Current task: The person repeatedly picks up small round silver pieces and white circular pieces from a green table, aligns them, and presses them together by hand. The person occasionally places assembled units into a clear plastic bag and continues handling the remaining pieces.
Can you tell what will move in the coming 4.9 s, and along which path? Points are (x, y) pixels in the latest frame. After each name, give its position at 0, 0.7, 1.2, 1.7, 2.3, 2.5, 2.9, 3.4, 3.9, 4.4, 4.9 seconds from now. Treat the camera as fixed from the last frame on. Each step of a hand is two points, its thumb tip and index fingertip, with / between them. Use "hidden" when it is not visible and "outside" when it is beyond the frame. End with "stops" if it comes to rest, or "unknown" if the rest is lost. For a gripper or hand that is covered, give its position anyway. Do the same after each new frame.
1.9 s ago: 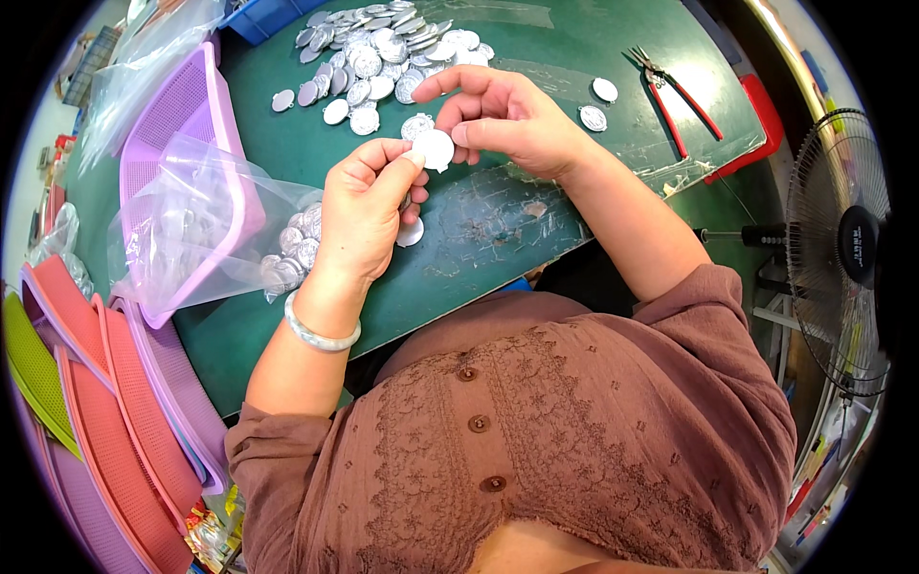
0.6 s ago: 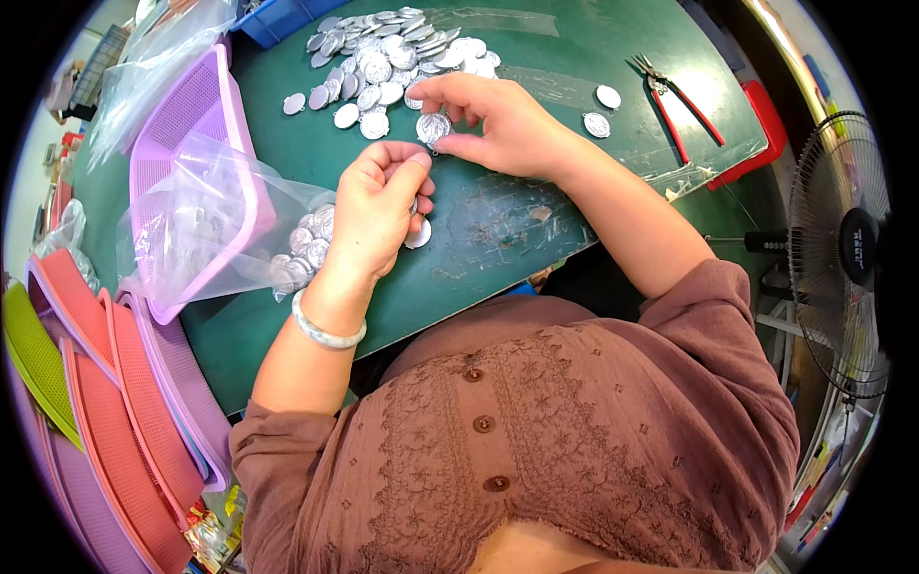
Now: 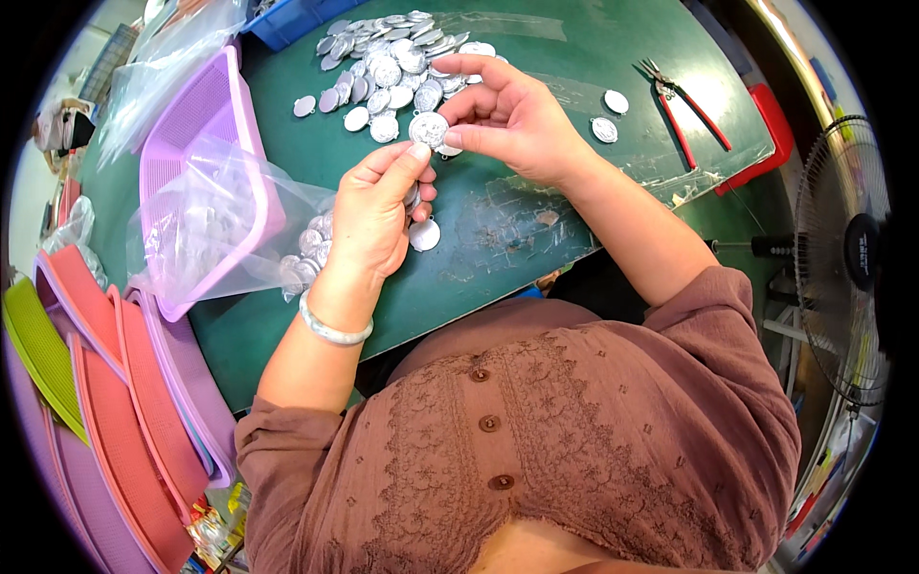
round silver medallion: (428, 131) (430, 144) (430, 150) (425, 160) (441, 224) stops
round silver medallion: (449, 148) (449, 148) (449, 148) (449, 148) (448, 149) (440, 148) (437, 150) (435, 153) (439, 153) (434, 159) (445, 220)
left hand: (419, 148)/(427, 153) (411, 149)/(426, 151) (431, 153)/(431, 164) (432, 167)/(433, 170) (436, 191)/(417, 180) (431, 165)/(429, 165) (424, 151)/(427, 163) (433, 156)/(428, 166) (427, 161)/(426, 167) (416, 157)/(421, 143) (438, 203)/(444, 202)
right hand: (454, 138)/(436, 71) (459, 149)/(433, 83) (456, 163)/(422, 109) (474, 125)/(444, 84) (462, 149)/(429, 108) (456, 145)/(431, 102) (460, 135)/(433, 102) (460, 132)/(433, 108) (461, 142)/(436, 116) (462, 145)/(437, 117) (444, 115)/(413, 78)

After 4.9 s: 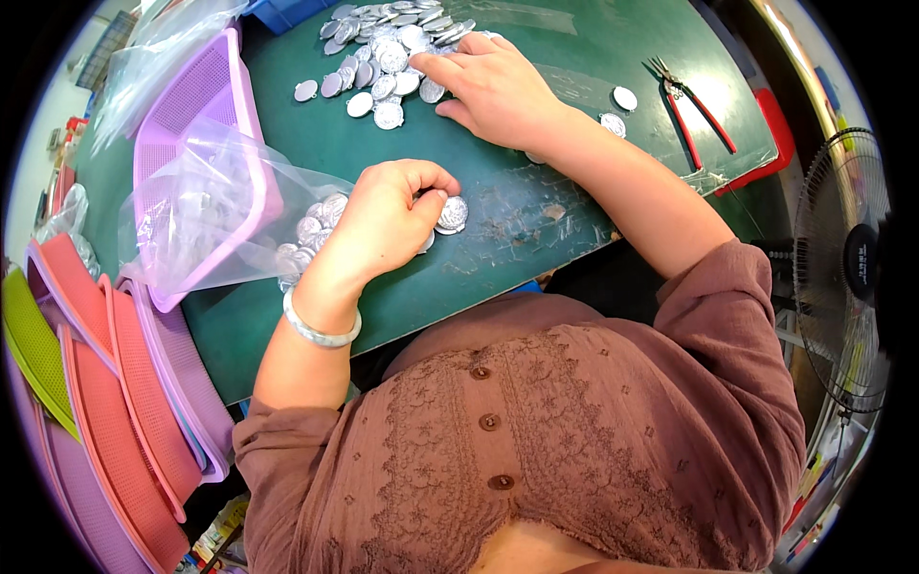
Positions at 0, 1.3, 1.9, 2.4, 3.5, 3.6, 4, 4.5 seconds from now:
round silver medallion: hidden (457, 102) (439, 109) (429, 130) (413, 154) (409, 163) (398, 173) (402, 175)
left hand: (443, 193)/(449, 192) (432, 160)/(434, 165) (420, 137)/(420, 129) (402, 127)/(412, 132) (409, 136)/(415, 131) (406, 135)/(411, 134) (401, 134)/(402, 126) (404, 129)/(412, 124)
right hand: (451, 104)/(421, 64) (476, 106)/(435, 72) (453, 94)/(437, 70) (453, 122)/(426, 88) (465, 116)/(441, 80) (458, 137)/(432, 94) (455, 139)/(419, 85) (453, 133)/(424, 68)

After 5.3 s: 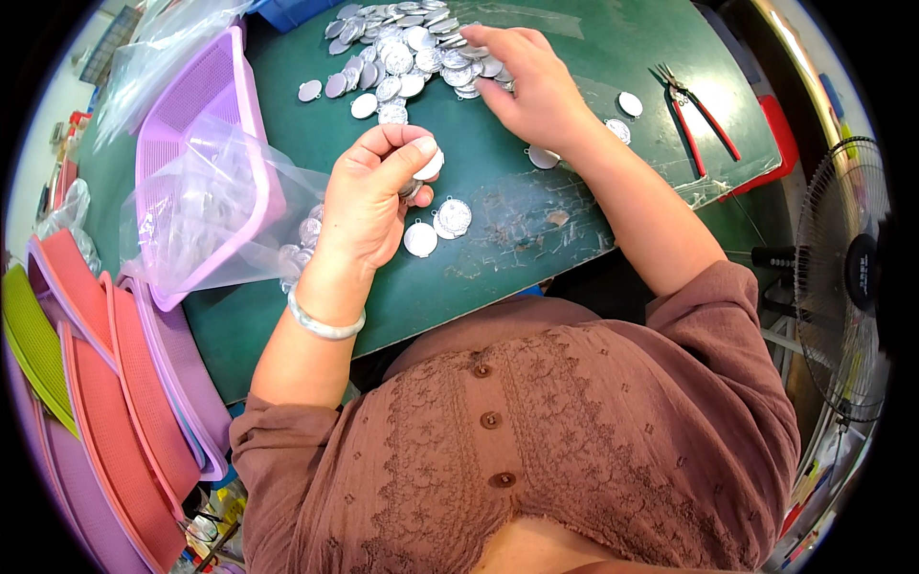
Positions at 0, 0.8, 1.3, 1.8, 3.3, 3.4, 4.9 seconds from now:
round silver medallion: hidden (472, 85) (449, 142) (438, 129) (435, 152) (435, 152) (412, 170)
handful of silver medallions: (412, 187) (412, 179) (414, 186) (411, 184) (401, 168) (401, 168) (410, 179)
left hand: (424, 144)/(427, 137) (413, 138)/(428, 133) (432, 142)/(432, 139) (418, 136)/(420, 138) (438, 163)/(441, 129) (438, 163)/(441, 129) (412, 131)/(419, 131)
right hand: (488, 79)/(469, 32) (489, 91)/(454, 49) (464, 158)/(414, 80) (463, 137)/(431, 57) (453, 99)/(439, 63) (451, 97)/(438, 61) (456, 116)/(428, 96)

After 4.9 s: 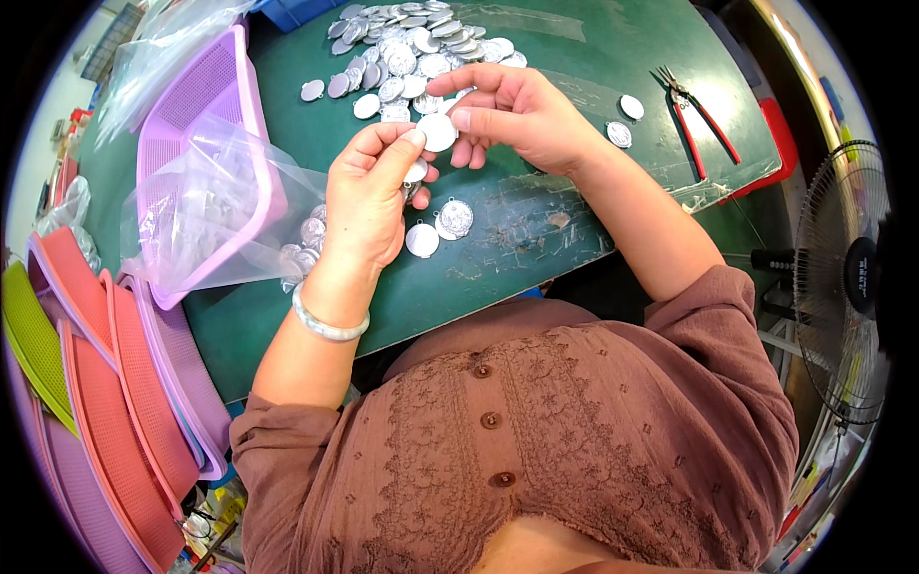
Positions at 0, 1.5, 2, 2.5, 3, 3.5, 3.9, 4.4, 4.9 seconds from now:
round silver medallion: (435, 132) (431, 128) (435, 131) (432, 138) (430, 151) hidden hidden hidden hidden
handful of silver medallions: (412, 179) (409, 181) (410, 181) (410, 183) (415, 192) (328, 230) (135, 208) hidden hidden
left hand: (415, 132)/(422, 132) (412, 142)/(416, 110) (419, 141)/(419, 114) (411, 133)/(431, 130) (428, 143)/(430, 139) (327, 154)/(357, 126) (152, 205)/(149, 192) (150, 202)/(152, 184) (399, 169)/(407, 155)
right hand: (459, 118)/(431, 97) (457, 135)/(435, 76) (457, 140)/(431, 74) (463, 131)/(421, 99) (464, 135)/(431, 92) (474, 115)/(448, 87) (471, 104)/(451, 83) (470, 118)/(438, 85) (466, 123)/(438, 76)

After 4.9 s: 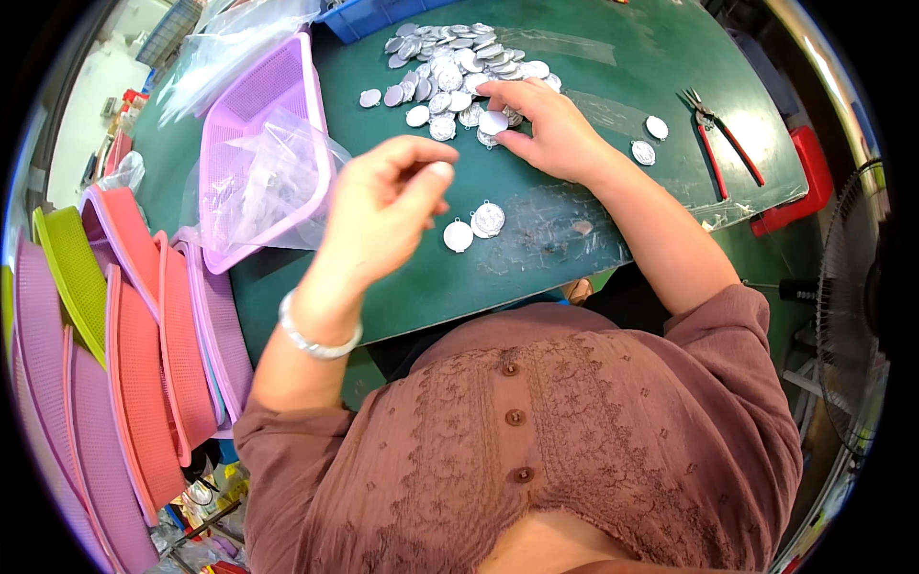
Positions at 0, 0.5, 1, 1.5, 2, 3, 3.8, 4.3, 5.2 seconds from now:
round silver medallion: (492, 123) (470, 144) (473, 141) (463, 143) (452, 163) (450, 186) hidden hidden hidden
round silver medallion: hidden hidden hidden (489, 132) (495, 144) (475, 145) (466, 162) (456, 179) (455, 175)
round silver medallion: hidden hidden hidden hidden hidden (468, 115) (489, 145) (484, 134) (474, 149)
left hand: (440, 169)/(448, 159) (459, 142)/(466, 138) (453, 143)/(468, 136) (421, 128)/(470, 129) (443, 143)/(465, 146) (451, 144)/(468, 142) (464, 154)/(469, 141) (458, 148)/(464, 149) (456, 148)/(461, 137)
right hand: (504, 136)/(479, 93) (496, 154)/(465, 90) (495, 145)/(476, 85) (499, 127)/(480, 85) (504, 152)/(476, 107) (496, 153)/(470, 101) (507, 148)/(473, 107) (493, 146)/(473, 96) (497, 156)/(468, 102)

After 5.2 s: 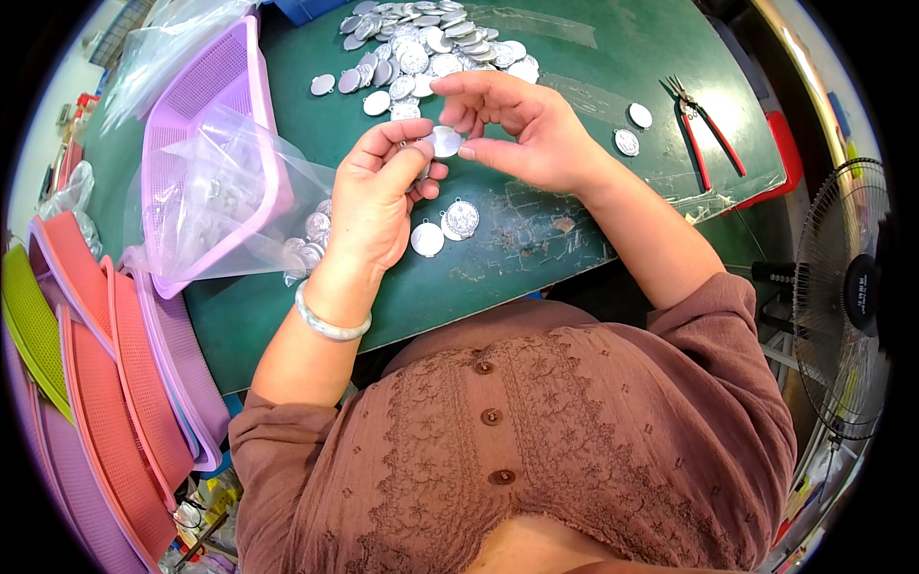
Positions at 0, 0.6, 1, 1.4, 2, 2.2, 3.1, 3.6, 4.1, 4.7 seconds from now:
round silver medallion: (422, 171) (424, 158) (428, 156) (428, 157) (428, 153) (429, 153) (451, 172) (449, 173) (463, 194) (455, 207)
round silver medallion: (444, 141) (454, 135) (458, 128) (457, 130) (458, 124) (458, 123) (464, 117) (465, 117) (464, 119) (448, 137)
left hand: (423, 140)/(428, 127) (411, 138)/(431, 123) (415, 147)/(432, 121) (428, 151)/(434, 122) (411, 151)/(433, 123) (405, 153)/(429, 124) (450, 172)/(463, 148) (451, 174)/(457, 145) (459, 188)/(466, 160) (442, 151)/(445, 147)
right hand: (471, 148)/(439, 87) (469, 133)/(442, 88) (473, 122)/(449, 83) (474, 123)/(449, 86) (474, 119)/(452, 82) (474, 117)/(452, 82) (480, 110)/(457, 78) (480, 111)/(457, 80) (481, 112)/(457, 81) (474, 130)/(442, 97)

